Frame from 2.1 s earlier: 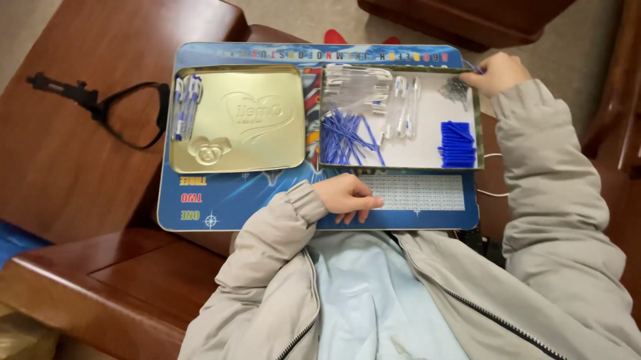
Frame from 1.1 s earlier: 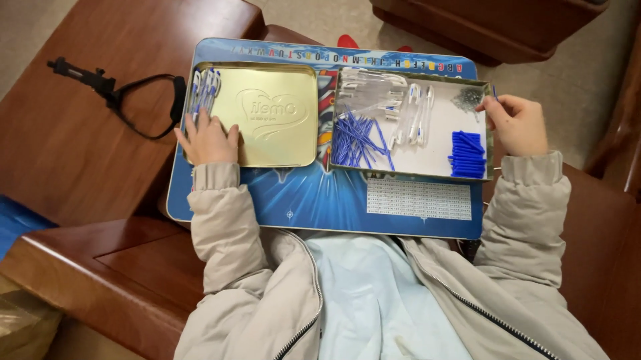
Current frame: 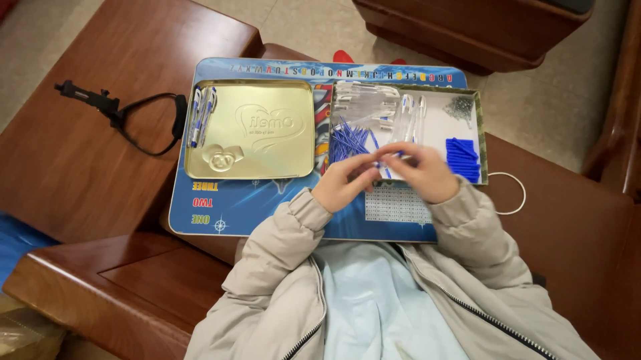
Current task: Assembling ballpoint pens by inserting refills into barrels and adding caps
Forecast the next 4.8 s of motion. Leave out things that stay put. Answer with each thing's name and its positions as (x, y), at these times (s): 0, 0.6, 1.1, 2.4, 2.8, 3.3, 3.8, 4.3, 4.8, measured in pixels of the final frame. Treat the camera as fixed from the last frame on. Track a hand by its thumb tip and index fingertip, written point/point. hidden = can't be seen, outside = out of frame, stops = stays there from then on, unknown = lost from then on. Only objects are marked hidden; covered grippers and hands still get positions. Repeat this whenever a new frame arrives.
thin blue ink refill: hidden (398, 163) (398, 163) (461, 141) (477, 127) (467, 157) (469, 160) (458, 155) (444, 149)
clear pen barrel with white clip: (379, 163) (350, 150) (352, 149) (377, 170) (366, 172) (367, 173) (370, 169) (372, 176) (400, 153)
short blue plastic pen plunger: hidden hidden hidden (413, 147) (476, 119) (463, 177) (461, 179) hidden hidden
left hand: (375, 174)/(380, 158) (349, 144)/(347, 133) (356, 151)/(352, 136) (377, 173)/(379, 165) (372, 169)/(373, 167) (373, 169)/(374, 168) (371, 168)/(375, 167) (368, 165)/(369, 153) (364, 160)/(365, 153)
right hand: (382, 156)/(375, 148) (374, 150)/(365, 142) (374, 151)/(360, 148) (422, 136)/(414, 135) (475, 124)/(475, 111) (463, 177)/(462, 173) (464, 179)/(464, 178) (441, 168)/(435, 165) (430, 156)/(425, 139)

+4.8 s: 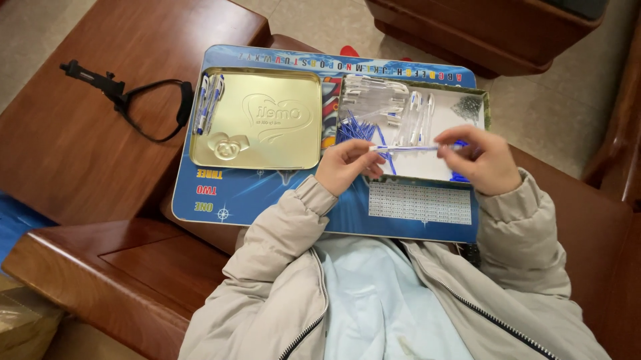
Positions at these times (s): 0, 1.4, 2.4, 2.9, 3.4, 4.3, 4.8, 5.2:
thin blue ink refill: (456, 147) (429, 121) hidden hidden (488, 89) (462, 103) (466, 117) (465, 118)
clear pen barrel with white clip: (411, 149) (413, 119) hidden hidden (413, 119) stops
thin blue ink refill: hidden (399, 136) (357, 147) hidden hidden hidden hidden hidden
left hand: (373, 154)/(375, 147) (381, 166)/(383, 162) (389, 196)/(396, 197) (390, 214)/(399, 205) (390, 212)/(399, 210) (374, 178)/(380, 182) (256, 130)/(227, 112) (238, 122)/(221, 110)
right hand: (440, 153)/(436, 136) (424, 124)/(415, 109) (379, 115)/(384, 112) (377, 121)/(382, 121) (471, 98)/(486, 111) (454, 105)/(460, 115) (449, 115)/(444, 124) (448, 117)/(441, 124)

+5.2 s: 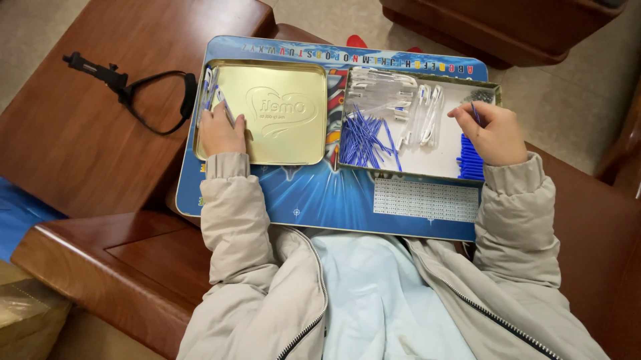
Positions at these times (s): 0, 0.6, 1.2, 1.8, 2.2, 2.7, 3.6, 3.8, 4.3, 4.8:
thin blue ink refill: (476, 113) (502, 106) (428, 148) (424, 152) (424, 154) (408, 166) (429, 141) (454, 124) (429, 141) (459, 144)
clear pen barrel with white clip: (224, 106) (269, 98) (372, 147) (365, 149) (361, 137) (367, 148) (379, 156) (377, 156) (386, 160) (380, 167)
short blue plastic pen plunger: hidden hidden hidden hidden hidden hidden hidden hidden (398, 149) (473, 140)
left hand: (241, 116)/(223, 103) (267, 113)/(267, 99) (364, 139)/(375, 140) (366, 139)/(372, 129) (361, 131)/(365, 123) (364, 136)/(362, 121) (382, 158)/(376, 140) (383, 155)/(376, 138) (389, 169)/(386, 154) (385, 165)/(388, 156)
right hand: (458, 112)/(450, 118) (483, 102)/(461, 104) (401, 138)/(386, 139) (399, 140)/(388, 132) (398, 140)/(387, 134) (383, 149)/(370, 140) (400, 142)/(385, 148) (435, 120)/(424, 104) (404, 146)/(398, 143) (469, 143)/(472, 138)

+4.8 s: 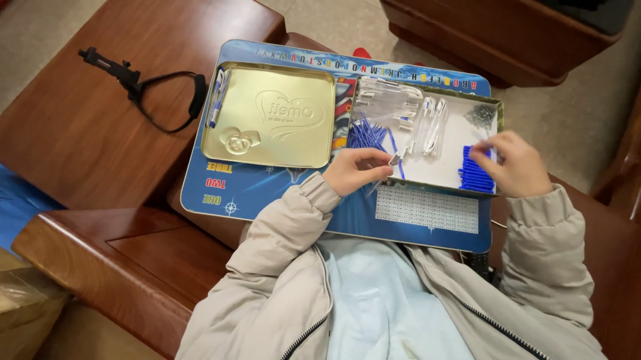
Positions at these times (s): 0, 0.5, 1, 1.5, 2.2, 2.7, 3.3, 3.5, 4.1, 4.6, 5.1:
thin blue ink refill: (462, 155) (484, 159) (483, 148) (489, 120) (502, 62) (467, 98) (449, 115) (440, 114) (466, 92) hidden hidden
clear pen barrel with white clip: (386, 172) (384, 169) (384, 168) (404, 151) (473, 66) (438, 91) (436, 123) stops
short blue plastic pen plunger: (475, 152) (477, 172) hidden hidden hidden hidden hidden hidden hidden hidden hidden
thin blue ink refill: hidden hidden hidden hidden (398, 131) (388, 123) (387, 118) (386, 114) (400, 131) (397, 137) hidden
left hand: (390, 171)/(393, 162) (388, 167)/(391, 160) (382, 159)/(384, 144) (377, 148)/(382, 141) (383, 155)/(389, 154) (378, 150)/(385, 152) (378, 147)/(383, 152) (377, 146)/(384, 152) (385, 158)/(390, 159) (389, 187)/(395, 196) (395, 197)/(399, 205)
right hand: (471, 155)/(474, 150) (477, 171)/(476, 171) (477, 160)/(473, 157) (430, 164)/(423, 152) (463, 78)/(458, 74) (446, 101)/(448, 102) (438, 115)/(434, 116) (432, 118)/(431, 118) (436, 91)/(431, 91) (399, 105)/(403, 104) (414, 115)/(413, 109)

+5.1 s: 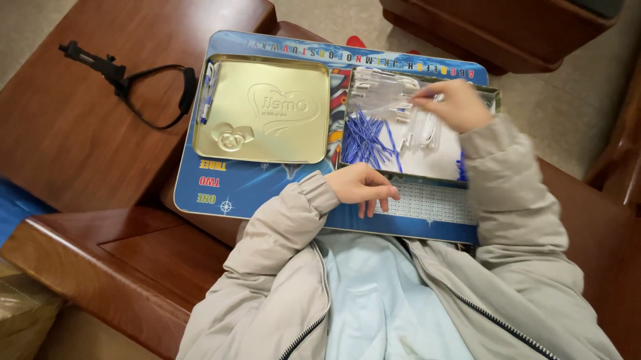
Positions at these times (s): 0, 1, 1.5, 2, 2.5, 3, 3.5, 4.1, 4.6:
thin blue ink refill: hidden (503, 80) (522, 88) (522, 82) (548, 84) (451, 167) (419, 170) (431, 150) (430, 152)
clear pen barrel with white clip: (207, 93) (207, 93) (207, 93) (214, 90) (249, 98) (373, 147) (374, 148) (374, 160) (379, 162)
left hand: (393, 191)/(398, 199) (393, 191)/(399, 203) (313, 119)/(323, 118) (239, 111)/(218, 106) (249, 109)/(247, 107) (377, 151)/(376, 137) (375, 147)/(373, 141) (386, 164)/(383, 148) (384, 162)/(379, 152)
right hand: (412, 106)/(410, 100) (493, 95)/(490, 94) (508, 97)/(503, 98) (506, 90)/(496, 93) (523, 95)/(500, 103) (418, 149)/(408, 147) (392, 153)/(382, 145) (407, 144)/(386, 157) (406, 147)/(388, 152)

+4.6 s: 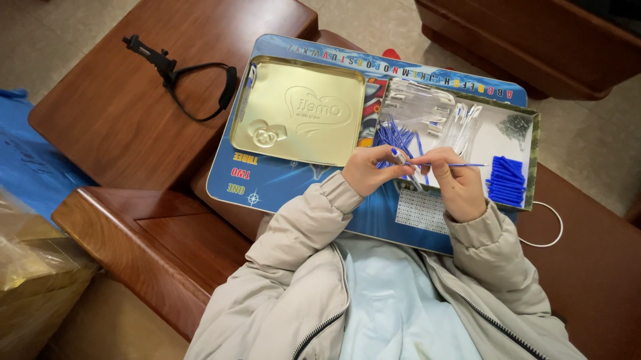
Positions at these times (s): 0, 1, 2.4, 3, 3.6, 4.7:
thin blue ink refill: (459, 165) (485, 162) (513, 170) (513, 169) hidden (546, 109)
clear pen barrel with white clip: (407, 169) (416, 174) (400, 172) (402, 169) (413, 159) (514, 88)
short blue plastic pen plunger: hidden (436, 165) (501, 182) (501, 182) hidden hidden
left hand: (411, 170)/(407, 160) (419, 184)/(420, 174) (408, 159)/(414, 162) (407, 161)/(415, 160) (402, 149)/(407, 131) (415, 178)/(424, 175)
right hand: (434, 157)/(416, 161) (444, 162)/(441, 157) (500, 182)/(499, 178) (501, 182)/(503, 176) (428, 186)/(423, 156) (511, 101)/(508, 84)

